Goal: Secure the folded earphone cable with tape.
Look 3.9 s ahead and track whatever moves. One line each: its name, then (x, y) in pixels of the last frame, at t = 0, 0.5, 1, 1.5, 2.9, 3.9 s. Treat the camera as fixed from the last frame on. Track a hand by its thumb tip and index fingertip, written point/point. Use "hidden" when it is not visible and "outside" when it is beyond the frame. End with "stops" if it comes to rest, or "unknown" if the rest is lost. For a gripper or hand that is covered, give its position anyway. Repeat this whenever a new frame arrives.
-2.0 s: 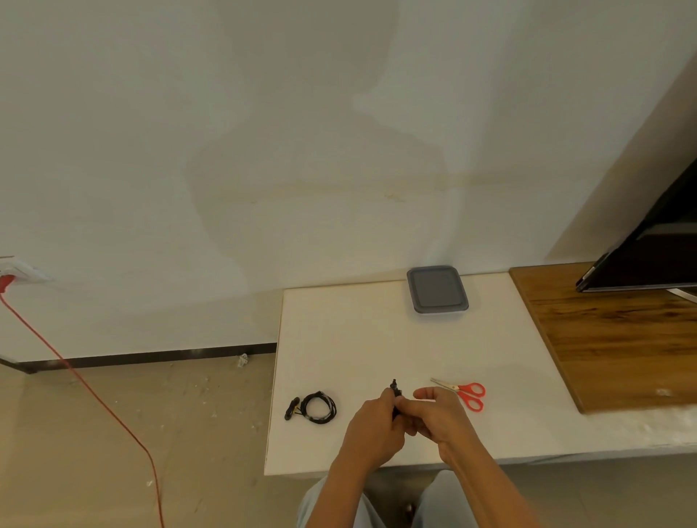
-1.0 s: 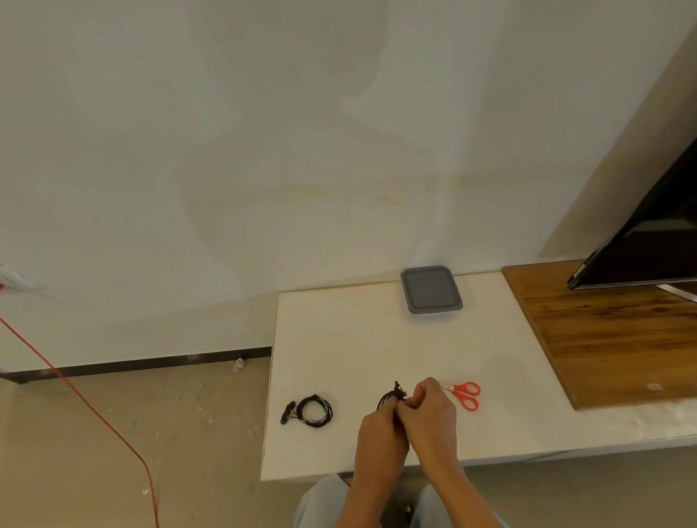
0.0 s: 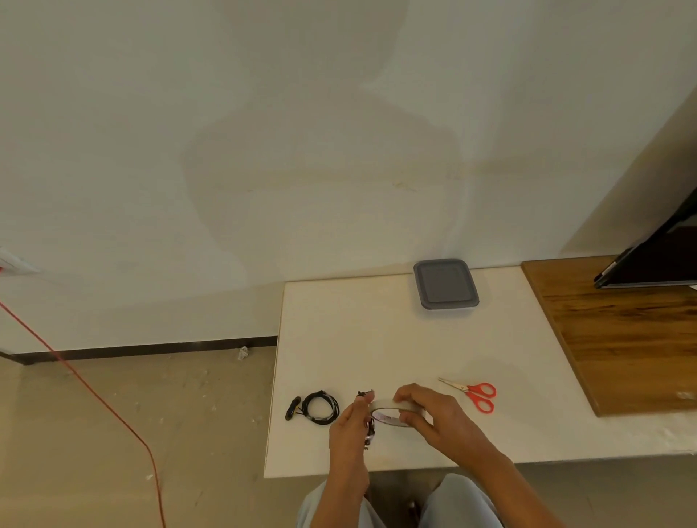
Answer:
coiled black earphone cable: (368, 422) (359, 400) (365, 401) (370, 406) (355, 408) (377, 419)
roll of clear tape: (394, 413) (402, 398) (398, 400) (398, 400) (398, 400) (403, 382)
red-handled scissors: (472, 393) (472, 393) (472, 393) (473, 408) (379, 438) (396, 429)
left hand: (365, 400)/(378, 397) (363, 389)/(369, 384) (364, 400)/(373, 393) (366, 398)/(375, 395) (359, 403)/(370, 414) (367, 400)/(385, 395)
right hand: (398, 411)/(390, 402) (401, 432)/(395, 410) (442, 409)/(436, 399) (483, 419)/(484, 412) (373, 433)/(375, 453) (397, 430)/(390, 444)

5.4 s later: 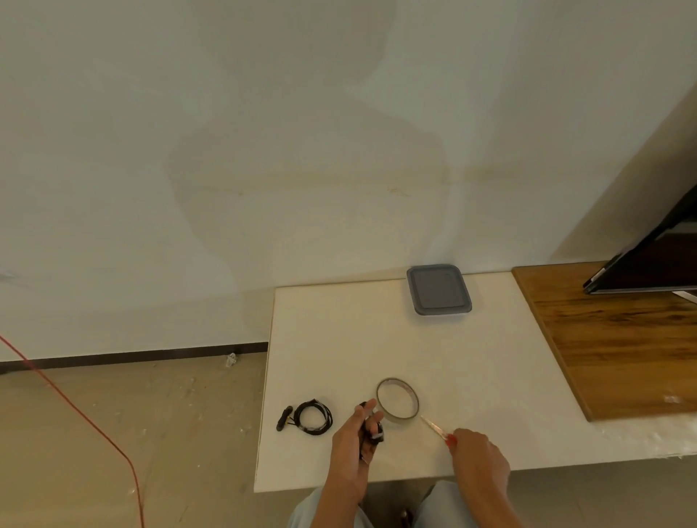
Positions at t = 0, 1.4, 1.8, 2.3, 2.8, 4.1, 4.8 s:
coiled black earphone cable: (371, 428) (384, 435) (388, 469) (386, 472) (381, 462) (375, 451) (378, 470)
red-handled scissors: (445, 437) (461, 434) stops
left hand: (361, 411)/(378, 410) (381, 413)/(409, 408) (401, 448)/(405, 444) (387, 458)/(409, 462) (390, 454)/(401, 452) (392, 445)/(394, 431) (386, 443)/(404, 438)
right hand: (447, 428)/(448, 421) (388, 415)/(379, 434) (396, 436)/(373, 446) (360, 444)/(374, 474) (370, 433)/(369, 463) (383, 425)/(379, 433) (382, 438)/(374, 445)

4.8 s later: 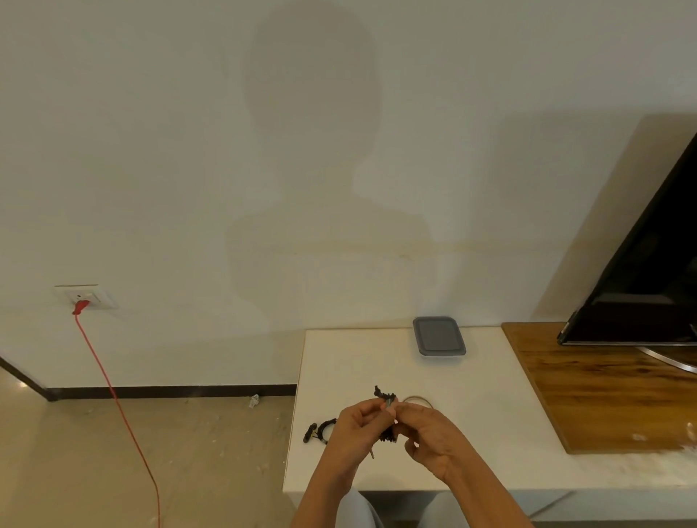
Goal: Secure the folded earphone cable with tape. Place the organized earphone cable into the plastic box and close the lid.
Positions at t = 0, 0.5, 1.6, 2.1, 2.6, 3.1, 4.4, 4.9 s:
coiled black earphone cable: (387, 419) (385, 416) (369, 407) (365, 387) stops
roll of clear tape: (416, 406) (416, 406) (416, 406) (416, 406) (448, 397) (478, 388) (484, 385) (484, 385)
gray square lid: (439, 335) (439, 335) (439, 335) (439, 335) (439, 335) (439, 335) (424, 389) (424, 385)
clear plastic box: (439, 346) (439, 346) (439, 346) (439, 346) (439, 346) (439, 346) (423, 391) (421, 383)
left hand: (392, 406)/(403, 404) (371, 401)/(374, 399) (363, 409)/(365, 405) (352, 384)/(355, 380) (343, 384)/(340, 380) (373, 410)/(372, 400) (376, 400)/(380, 391) (392, 404)/(401, 403)
right hand: (389, 409)/(384, 413) (390, 413)/(372, 406) (373, 404)/(373, 402) (378, 390)/(370, 391) (392, 390)/(394, 376) (468, 397)/(470, 385) (413, 439)/(418, 408) (405, 394)/(411, 374)

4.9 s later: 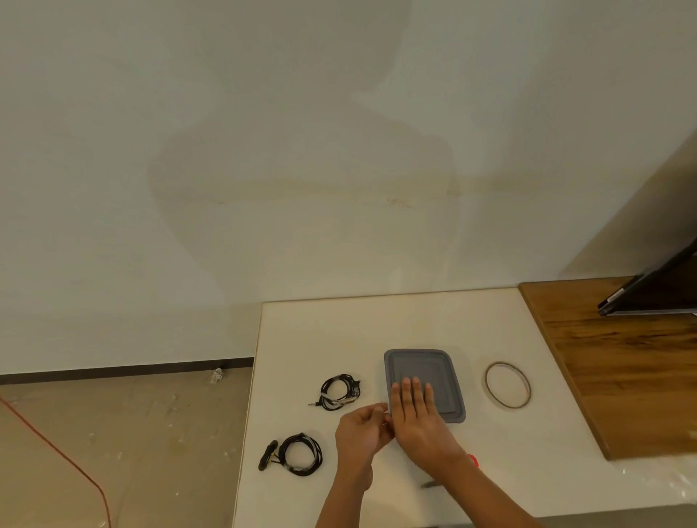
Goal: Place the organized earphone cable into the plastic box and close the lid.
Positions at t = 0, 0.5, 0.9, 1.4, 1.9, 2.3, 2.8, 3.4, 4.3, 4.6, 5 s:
coiled black earphone cable: (339, 392) (339, 392) (339, 392) (339, 392) (329, 402) (372, 388) (405, 395) (400, 400) stops
coiled black earphone cable: (298, 454) (298, 454) (298, 454) (298, 454) (298, 454) (298, 454) (298, 454) (301, 455) (401, 389) (403, 391) (394, 382)
gray square lid: (424, 385) (423, 382) (474, 357) (446, 338) stops
clear plastic box: (423, 394) (411, 393) (406, 394) (402, 389) (402, 389) (402, 389) (402, 389) (402, 389) (402, 389) (402, 389) (404, 395)
left hand: (380, 415)/(393, 412) (386, 404)/(390, 423) (374, 410)/(377, 419) (314, 381)/(305, 389) (317, 398)/(317, 400) (363, 377)/(366, 377) (397, 379)/(392, 373) (285, 430)/(273, 428) (386, 385)/(389, 382) (385, 381)/(392, 388) (361, 391)/(350, 383)
right hand: (398, 399)/(406, 370) (403, 385)/(404, 373) (524, 371)/(504, 366) (423, 362)/(414, 353) (343, 392)/(341, 392) (394, 373)/(394, 383) (421, 381)/(407, 385) (321, 436)/(328, 449) (422, 389)/(415, 395) (417, 389)/(414, 389) (446, 353)/(487, 333)

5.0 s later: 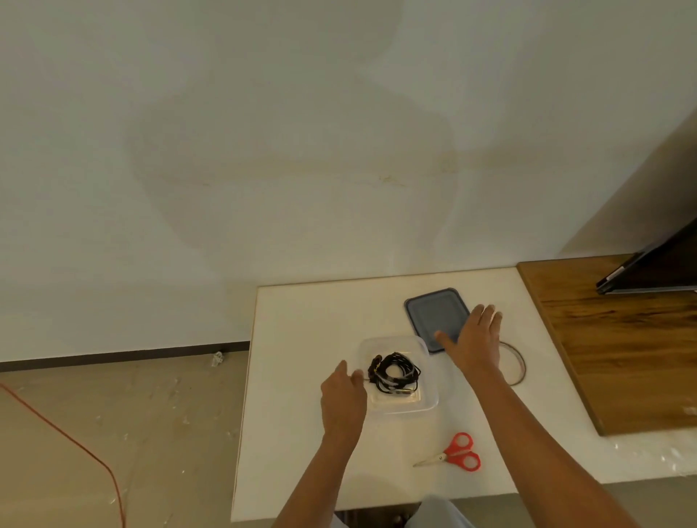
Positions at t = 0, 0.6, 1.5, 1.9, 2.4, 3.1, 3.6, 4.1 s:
roll of clear tape: (509, 364) (509, 364) (509, 364) (509, 364) (509, 364) (454, 315) (442, 308) (442, 308)
red-handled scissors: (452, 455) (452, 455) (452, 455) (452, 455) (452, 455) (452, 455) (452, 455) (509, 341)
gray square lid: (441, 319) (410, 347) (395, 353) (395, 355) (383, 317) stops
clear plastic box: (397, 377) (393, 363) (394, 362) (394, 363) (383, 325) stops
left hand: (356, 373)/(345, 365) (370, 366)/(364, 363) (348, 320)/(358, 337) (350, 321)/(363, 341) (343, 281)/(342, 298) (415, 410)/(409, 410) (400, 402)/(400, 406) (396, 414)/(398, 418)
right hand: (441, 334)/(484, 313) (391, 376)/(395, 355) (417, 313)/(417, 338) (419, 314)/(414, 338) (421, 289)/(416, 301) (437, 325)/(436, 313) (435, 425)/(427, 385) (501, 339)/(508, 345)

